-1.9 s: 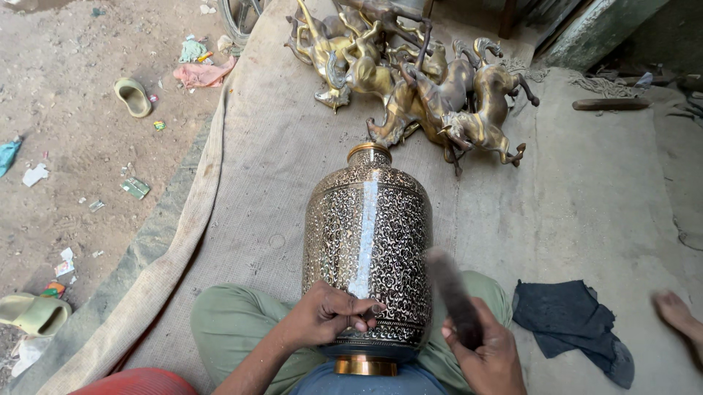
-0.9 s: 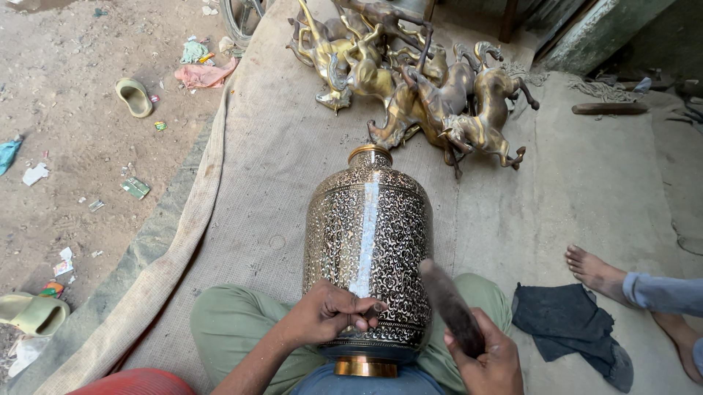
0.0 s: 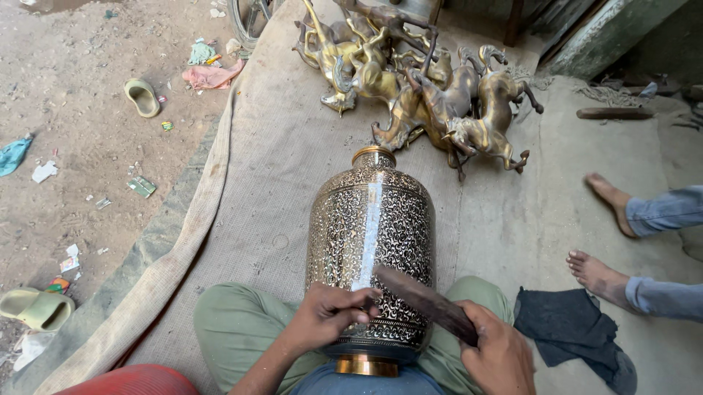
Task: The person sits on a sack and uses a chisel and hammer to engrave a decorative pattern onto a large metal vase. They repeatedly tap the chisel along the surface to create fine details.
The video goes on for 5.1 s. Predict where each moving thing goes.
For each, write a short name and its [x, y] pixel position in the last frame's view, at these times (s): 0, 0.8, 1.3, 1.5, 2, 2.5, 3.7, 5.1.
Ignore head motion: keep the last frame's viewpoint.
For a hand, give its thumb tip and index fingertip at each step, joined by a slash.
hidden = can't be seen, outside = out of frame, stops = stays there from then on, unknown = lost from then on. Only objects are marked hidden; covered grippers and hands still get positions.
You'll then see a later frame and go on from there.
small metal chisel: [368, 303] [283, 266] [263, 254] [294, 249] [366, 264] [370, 260] [370, 262] [375, 257]
dark wooden mallet stick: [434, 308] [446, 299] [451, 313] [475, 301] [449, 261] [432, 240] [432, 253] [467, 213]
left hand: [362, 308]/[374, 298] [282, 251]/[275, 238] [270, 259]/[261, 240] [300, 265]/[293, 233] [366, 279]/[375, 266] [366, 274]/[368, 275] [370, 281]/[378, 272] [374, 272]/[381, 261]
right hand: [461, 338]/[458, 306] [442, 286]/[418, 294] [435, 308]/[426, 303] [457, 300]/[452, 298] [454, 292]/[460, 261] [446, 267]/[441, 244] [451, 268]/[449, 243] [447, 264]/[442, 236]

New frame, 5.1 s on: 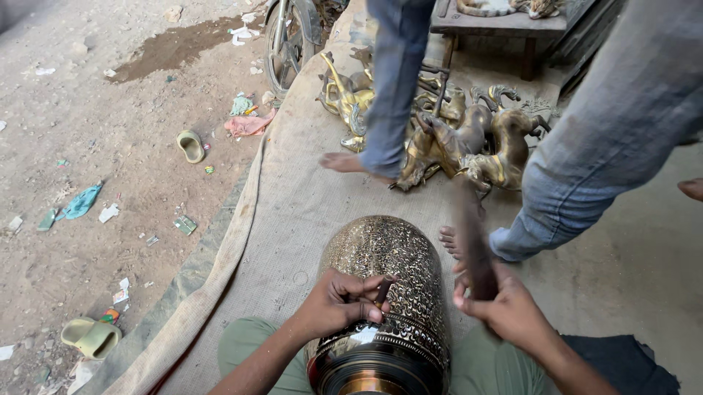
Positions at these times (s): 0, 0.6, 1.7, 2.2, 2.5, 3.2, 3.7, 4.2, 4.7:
dark wooden mallet stick: [476, 250] [462, 258] [439, 294] [448, 286] [463, 284] [441, 289] [468, 284] [469, 288] [444, 297]
left hand: [380, 309]/[387, 299] [375, 317]/[390, 288] [378, 313]/[387, 307] [381, 314]/[394, 295] [382, 317]/[400, 295] [383, 320]/[393, 302] [383, 319]/[398, 295] [384, 317]/[400, 297] [385, 318]/[401, 304]
right hand: [457, 303]/[452, 274] [458, 307]/[453, 268] [463, 315]/[449, 287] [468, 307]/[461, 278] [452, 313]/[447, 285] [459, 314]/[454, 282] [452, 315]/[451, 284] [463, 322]/[452, 292] [461, 321]/[461, 292]

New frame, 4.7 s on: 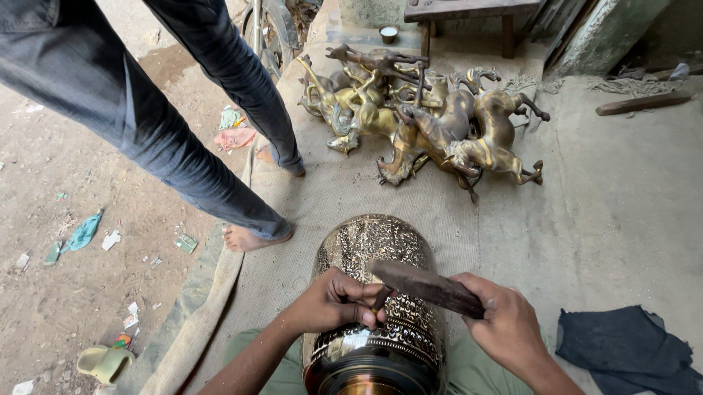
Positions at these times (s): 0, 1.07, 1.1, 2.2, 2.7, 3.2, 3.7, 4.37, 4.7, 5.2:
small metal chisel: [380, 300] [386, 301] [386, 302] stops
dark wooden mallet stick: [436, 290] [467, 275] [448, 299] [465, 285] [473, 280] [442, 302] [469, 292] [449, 298] [444, 297] [473, 279]
right hand: [455, 312]/[452, 282] [455, 318]/[448, 291] [459, 321]/[450, 294] [451, 317]/[450, 287] [451, 321]/[451, 293] [456, 320]/[457, 290] [453, 318]/[457, 290] [464, 324]/[460, 296] [454, 319]/[454, 292] [451, 320]/[453, 290]

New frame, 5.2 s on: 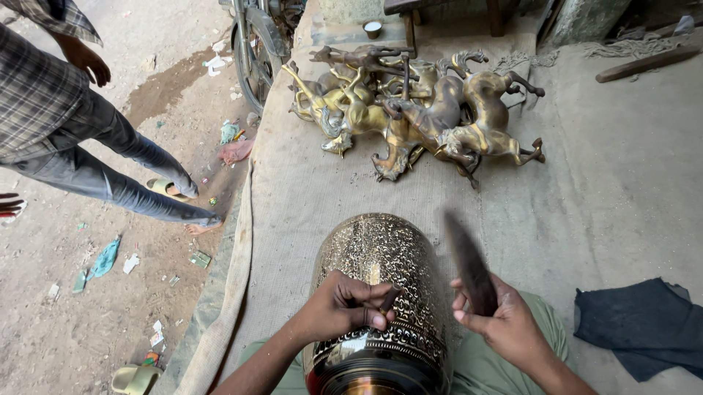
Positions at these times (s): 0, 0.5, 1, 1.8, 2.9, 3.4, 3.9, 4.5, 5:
dark wooden mallet stick: [471, 269] [444, 296] [460, 289] [472, 273] [467, 282] [440, 298] [463, 288] [440, 302] [472, 297]
right hand: [453, 312]/[453, 282] [462, 319]/[454, 289] [464, 320]/[459, 290] [454, 311]/[455, 286] [465, 318]/[456, 293] [455, 320]/[455, 288] [450, 324]/[451, 291] [475, 334]/[465, 298] [458, 330]/[460, 296]

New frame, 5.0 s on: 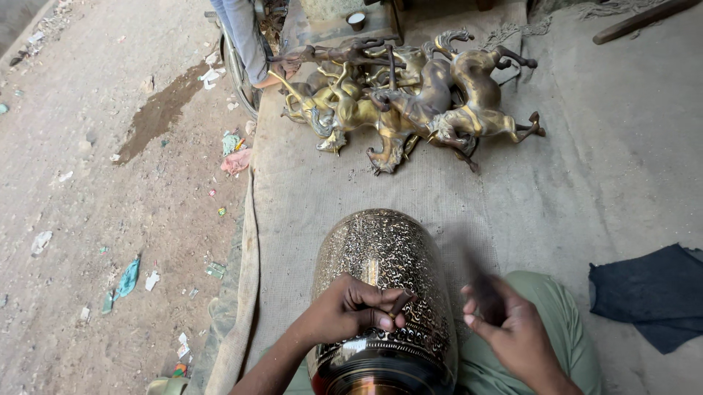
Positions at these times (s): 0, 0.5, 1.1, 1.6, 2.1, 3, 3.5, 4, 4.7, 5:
black and gold engraved metal vase: [382, 300] [383, 306] [381, 339] [370, 339] [371, 332] stops
small metal chisel: [398, 305] [360, 282] [307, 299] [303, 294] outside outside outside outside stops
dark wooden mallet stick: [479, 284] [469, 302] [480, 348] [458, 366] [508, 320] [383, 344] [395, 321] [368, 343] [382, 363] [370, 361]
left hand: [391, 320]/[409, 300] [370, 302]/[369, 290] [319, 312]/[306, 286] [313, 304]/[307, 276] outside/[306, 379] outside outside outside outside outside
right hand: [467, 318]/[467, 284] [458, 336]/[463, 327] [465, 378]/[464, 361] outside/[445, 387] [486, 338]/[493, 320] [408, 354]/[382, 333] [408, 342]/[372, 328] [396, 348]/[365, 320] [411, 350]/[374, 334] [402, 358]/[364, 330]

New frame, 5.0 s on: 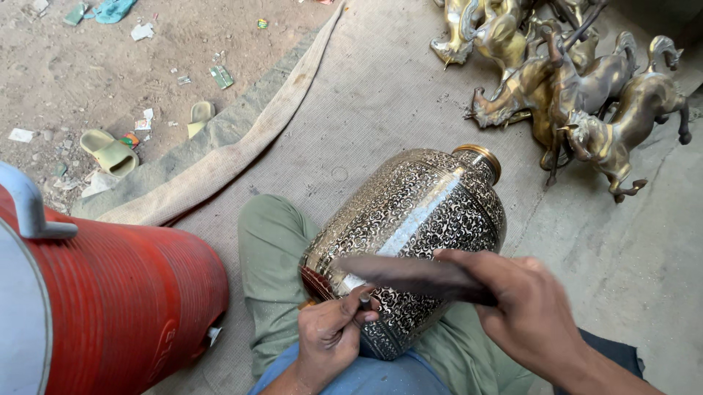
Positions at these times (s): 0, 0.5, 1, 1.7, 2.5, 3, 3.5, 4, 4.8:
small metal chisel: [365, 302] [368, 301] [364, 297] [357, 291] [356, 290] [357, 290] hidden hidden [359, 279]
dark wooden mallet stick: [434, 280] [447, 282] [424, 278] [446, 219] [421, 253] [436, 221] [427, 272] [412, 257] [444, 227]
left hand: [352, 313]/[368, 294] [355, 315]/[370, 300] [354, 308]/[366, 290] [352, 303]/[359, 271] [346, 302]/[362, 276] [351, 303]/[362, 271] [345, 304]/[362, 271] [349, 297]/[357, 269] [345, 297]/[359, 268]
right hand: [468, 298]/[451, 251] [490, 302]/[456, 267] [468, 278]/[442, 245] [482, 270]/[438, 231] [456, 269]/[440, 229] [465, 272]/[434, 228] [473, 284]/[447, 241] [450, 256]/[424, 220] [465, 258]/[435, 223]

